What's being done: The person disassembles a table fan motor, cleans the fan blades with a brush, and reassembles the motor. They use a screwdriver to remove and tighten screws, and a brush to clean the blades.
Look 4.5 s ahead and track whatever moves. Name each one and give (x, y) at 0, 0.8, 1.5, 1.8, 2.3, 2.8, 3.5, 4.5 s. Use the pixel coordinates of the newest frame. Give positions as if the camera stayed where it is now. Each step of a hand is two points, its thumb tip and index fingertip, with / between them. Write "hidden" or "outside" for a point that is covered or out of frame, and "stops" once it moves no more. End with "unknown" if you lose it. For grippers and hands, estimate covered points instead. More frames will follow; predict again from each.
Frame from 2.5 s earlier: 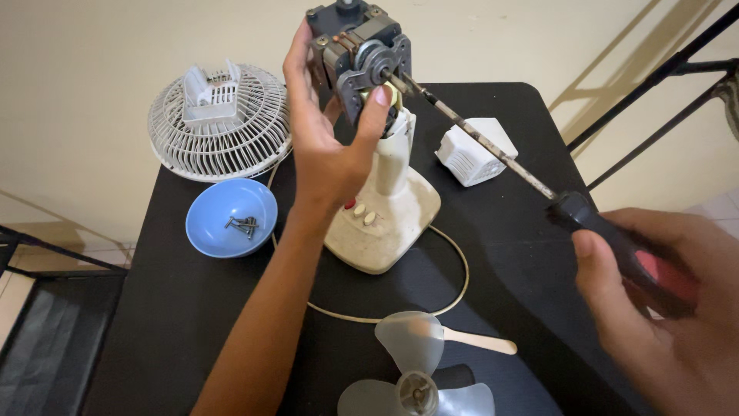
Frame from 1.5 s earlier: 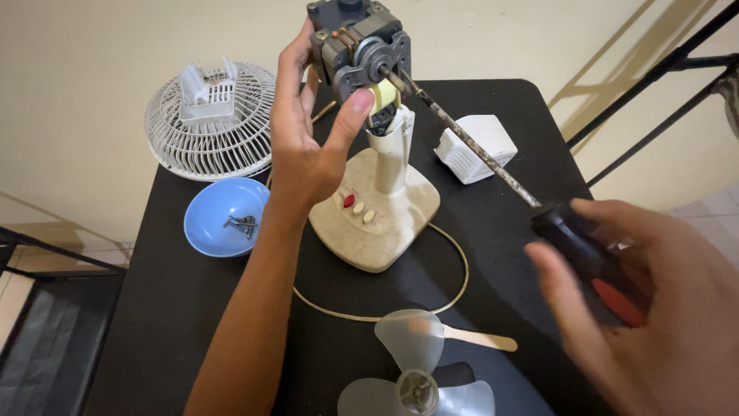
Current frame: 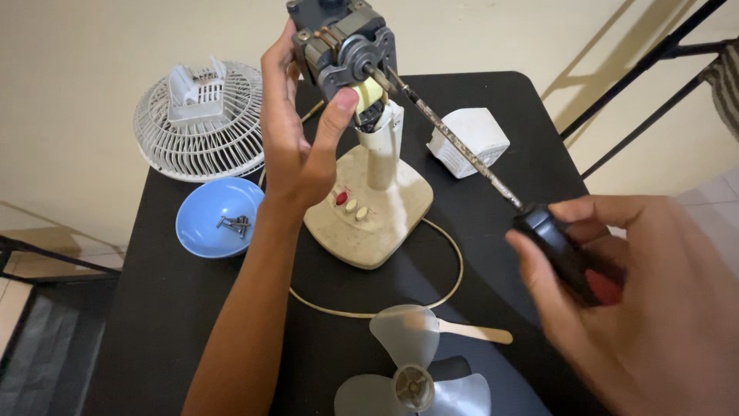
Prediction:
black and red screwdriver: (520, 208) (519, 205) (523, 198) (539, 175) (524, 189) (539, 199) (430, 261) (410, 275)
long metal screw: hidden hidden (400, 80) (400, 76) (398, 74) (420, 94) (335, 263) (311, 284)
left hand: (349, 96)/(301, 33) (352, 96)/(303, 32) (353, 98)/(298, 33) (362, 106)/(271, 15) (365, 108)/(316, 40) (353, 120)/(265, 8) (271, 55)/(330, 46) (298, 70)/(335, 46)
right hand: (518, 248)/(582, 204) (533, 234)/(567, 208) (519, 229)/(560, 201) (551, 198)/(568, 180) (519, 216)/(550, 187) (543, 223)/(551, 211) (441, 276)/(443, 259) (339, 123)/(381, 15)

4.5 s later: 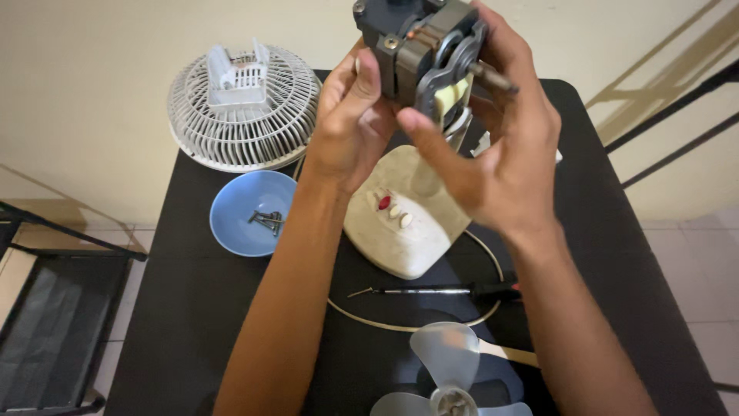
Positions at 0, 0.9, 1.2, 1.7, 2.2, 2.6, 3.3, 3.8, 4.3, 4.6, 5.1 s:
fan motor on cream stand: (425, 55) (436, 59) (432, 60) (439, 56) (446, 55) (446, 51) (438, 51) (428, 46) (426, 51) stops
left hand: (362, 62)/(400, 38) (448, 102)/(419, 33) (442, 101)/(417, 39) (453, 94)/(423, 38) (465, 93)/(433, 23) (465, 101)/(433, 22) (424, 81)/(414, 12) (405, 75)/(401, 8) (403, 66)/(402, 15) (403, 68)/(405, 17) (403, 76)/(408, 19)
right hand: (403, 123)/(474, 10) (458, 120)/(481, 10) (459, 124)/(485, 10) (465, 117)/(482, 10) (477, 115)/(488, 6) (468, 122)/(487, 9) (463, 94)/(480, 7) (459, 95)/(469, 12) (453, 106)/(467, 10) stops

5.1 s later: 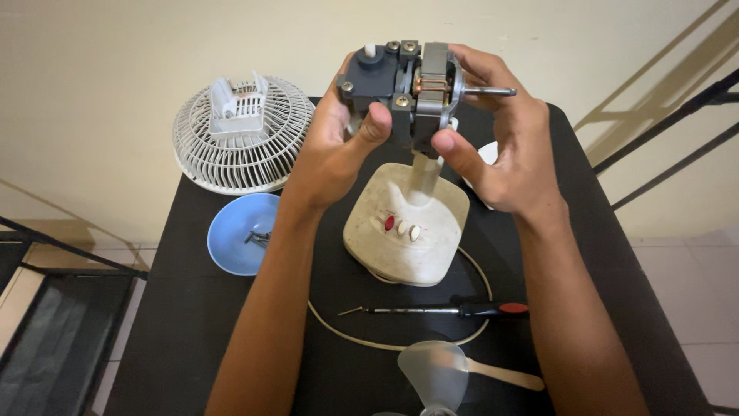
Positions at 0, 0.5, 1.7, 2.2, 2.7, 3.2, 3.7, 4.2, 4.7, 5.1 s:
fan motor on cream stand: (408, 92) (405, 93) (401, 89) (399, 89) (423, 70) (443, 76) (457, 84) (436, 79) (430, 79) (416, 81)
left hand: (384, 117)/(391, 60) (382, 138)/(386, 49) (412, 141)/(388, 50) (401, 140)/(372, 33) (387, 81)/(362, 42) (397, 79)/(414, 36) (396, 59)/(437, 37) (386, 75)/(401, 37) (390, 82)/(393, 39) (344, 140)/(339, 88)
right hand: (430, 139)/(449, 58) (425, 150)/(453, 39) (418, 158)/(442, 63) (405, 159)/(439, 69) (378, 125)/(478, 76) (466, 128)/(491, 88) (477, 153)/(476, 116) (454, 132)/(474, 105) (458, 125)/(471, 99) (447, 204)/(438, 193)

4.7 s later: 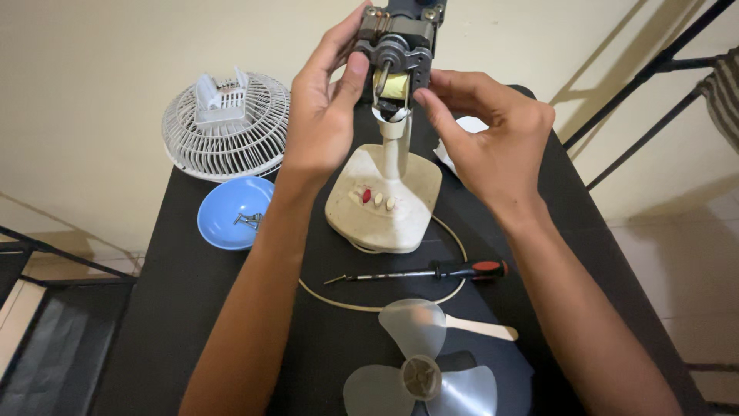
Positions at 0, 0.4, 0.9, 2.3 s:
long metal screw: (335, 280) (335, 280) (328, 276) (375, 88)
left hand: (364, 58)/(365, 19) (325, 113)/(317, 64) (313, 278)/(311, 263) (365, 33)/outside
right hand: (426, 94)/(436, 69) (422, 169)/(413, 160) (351, 276)/(348, 261) (381, 120)/(387, 100)

